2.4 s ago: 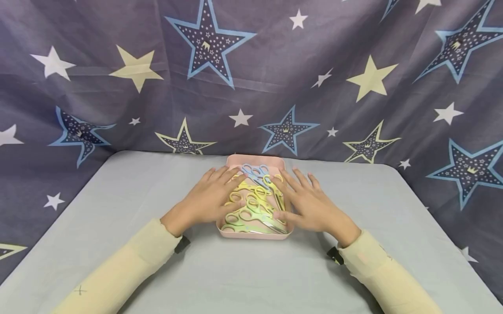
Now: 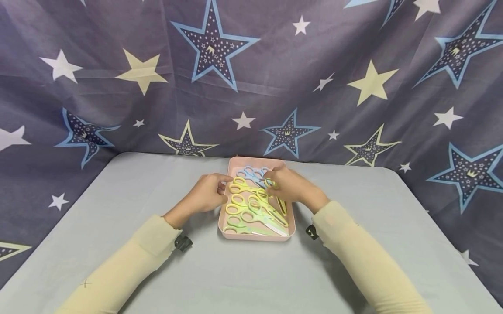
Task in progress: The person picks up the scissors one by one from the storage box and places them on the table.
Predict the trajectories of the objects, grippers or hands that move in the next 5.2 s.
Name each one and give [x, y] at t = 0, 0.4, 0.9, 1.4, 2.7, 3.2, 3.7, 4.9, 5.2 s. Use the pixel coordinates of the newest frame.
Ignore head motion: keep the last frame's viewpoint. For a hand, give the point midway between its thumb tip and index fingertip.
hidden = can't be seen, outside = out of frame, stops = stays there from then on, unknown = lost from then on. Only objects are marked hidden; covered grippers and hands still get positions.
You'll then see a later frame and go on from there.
yellow scissors: [268, 208] [268, 208] [267, 207] [268, 207] [271, 194] [281, 178] [299, 174] [316, 194] [315, 193]
right hand: [258, 185] [253, 199] [255, 206] [254, 207] [259, 192] [272, 181] [290, 175] [300, 191] [297, 187]

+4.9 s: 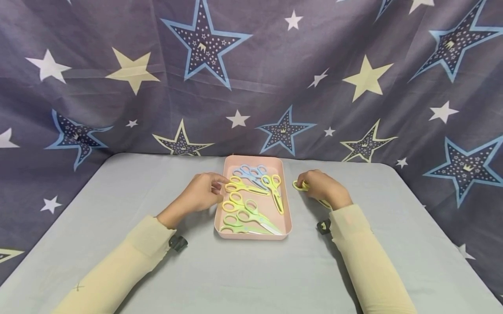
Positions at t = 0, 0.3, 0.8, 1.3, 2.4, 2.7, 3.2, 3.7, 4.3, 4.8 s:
green scissors: [258, 218] [258, 218] [258, 218] [258, 218] [251, 217] [251, 217] [251, 217] [251, 215] [265, 192] [277, 172]
right hand: [297, 189] [293, 185] [276, 182] [252, 200] [239, 220] [239, 220] [239, 222] [238, 219] [244, 203] [271, 180]

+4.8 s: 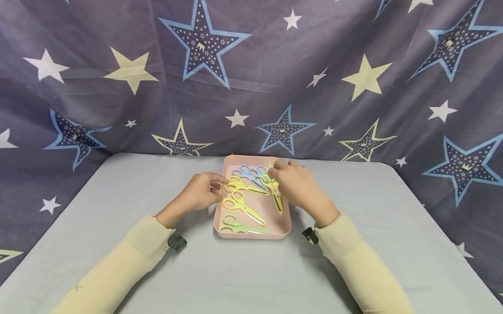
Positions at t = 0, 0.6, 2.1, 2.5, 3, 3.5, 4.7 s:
green scissors: [276, 172] [307, 176] [328, 185] stops
right hand: [271, 179] [300, 176] [312, 182] [311, 183] [298, 179] [273, 185] [230, 221]

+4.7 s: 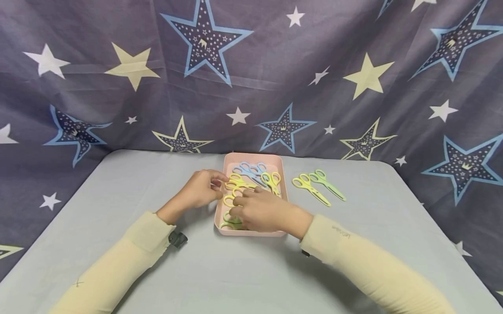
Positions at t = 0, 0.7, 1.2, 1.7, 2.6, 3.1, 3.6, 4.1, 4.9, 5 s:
green scissors: [238, 225] [238, 224] [237, 219] [236, 217] [237, 217] [239, 212] [256, 194] [279, 183] [318, 175] [321, 175]
right hand: [231, 219] [226, 222] [229, 220] [230, 221] [234, 220] [235, 212] [252, 197] [273, 188] [308, 178] [312, 177]

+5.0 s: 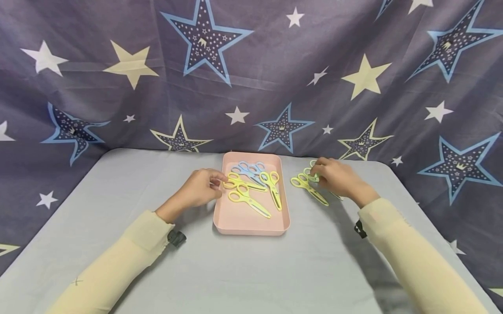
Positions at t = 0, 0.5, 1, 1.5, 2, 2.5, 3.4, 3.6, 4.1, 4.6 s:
green scissors: [319, 174] [333, 172] [337, 176] [339, 178] [339, 179] [342, 183] stops
right hand: [310, 177] [323, 174] [325, 178] [328, 179] [327, 180] [319, 175] [275, 174] [268, 175] [252, 181] [243, 188]

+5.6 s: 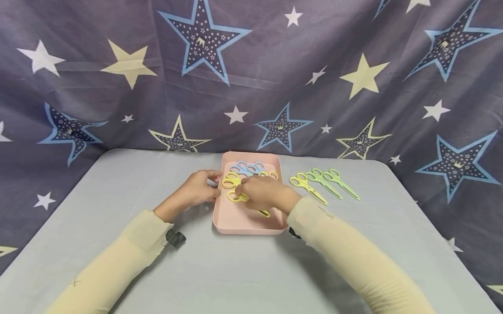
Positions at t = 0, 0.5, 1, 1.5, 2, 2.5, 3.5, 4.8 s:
yellow scissors: [246, 200] [245, 200] [244, 200] [242, 202] [243, 196] [258, 177] [300, 184] [305, 202]
right hand: [236, 200] [234, 202] [234, 201] [233, 203] [238, 197] [252, 185] [290, 189] [290, 199]

